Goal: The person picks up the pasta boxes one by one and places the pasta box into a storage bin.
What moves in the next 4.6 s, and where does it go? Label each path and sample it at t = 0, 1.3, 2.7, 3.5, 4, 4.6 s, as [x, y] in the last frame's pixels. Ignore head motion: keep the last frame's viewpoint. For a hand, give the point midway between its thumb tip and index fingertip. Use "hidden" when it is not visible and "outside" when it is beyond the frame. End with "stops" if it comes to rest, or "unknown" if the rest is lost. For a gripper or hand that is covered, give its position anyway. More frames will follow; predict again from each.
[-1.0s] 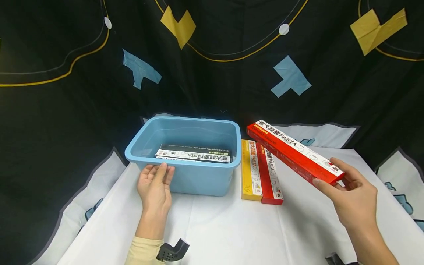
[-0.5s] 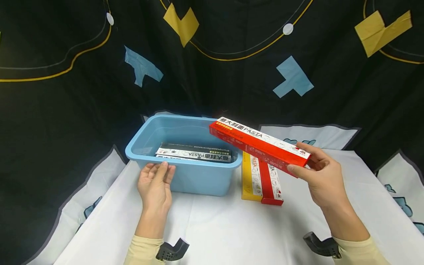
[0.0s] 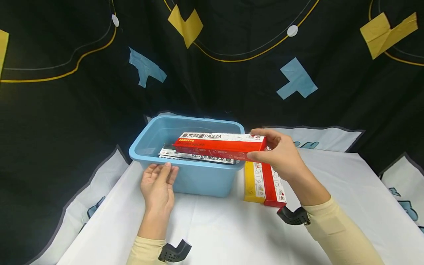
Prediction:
red and white pasta box: [220, 146] [195, 148] [200, 150] stops
red and white pasta box: [272, 183] [272, 183] [272, 173] [279, 171] [296, 173] [307, 167]
right hand: [244, 141] [218, 135] [265, 177] [284, 193] [310, 186] [329, 171]

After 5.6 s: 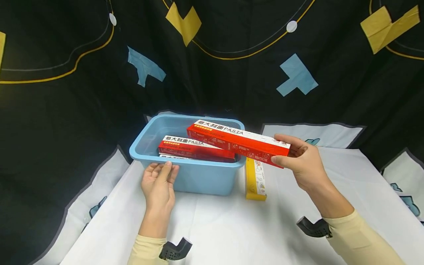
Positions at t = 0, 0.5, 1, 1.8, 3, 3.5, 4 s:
red and white pasta box: [238, 143] [207, 147] [198, 152] [194, 159] stops
yellow and white pasta box: [255, 172] [255, 172] [255, 172] [255, 172] [260, 165] [269, 167] [286, 162]
right hand: [267, 146] [234, 146] [217, 147] [234, 144] [262, 178] [277, 177] [301, 163]

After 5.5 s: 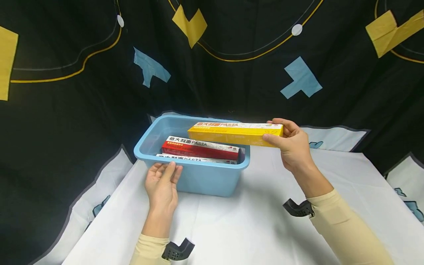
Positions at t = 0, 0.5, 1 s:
yellow and white pasta box: [235, 134] [214, 137] [202, 137]
right hand: [261, 128] [234, 129] [223, 134]

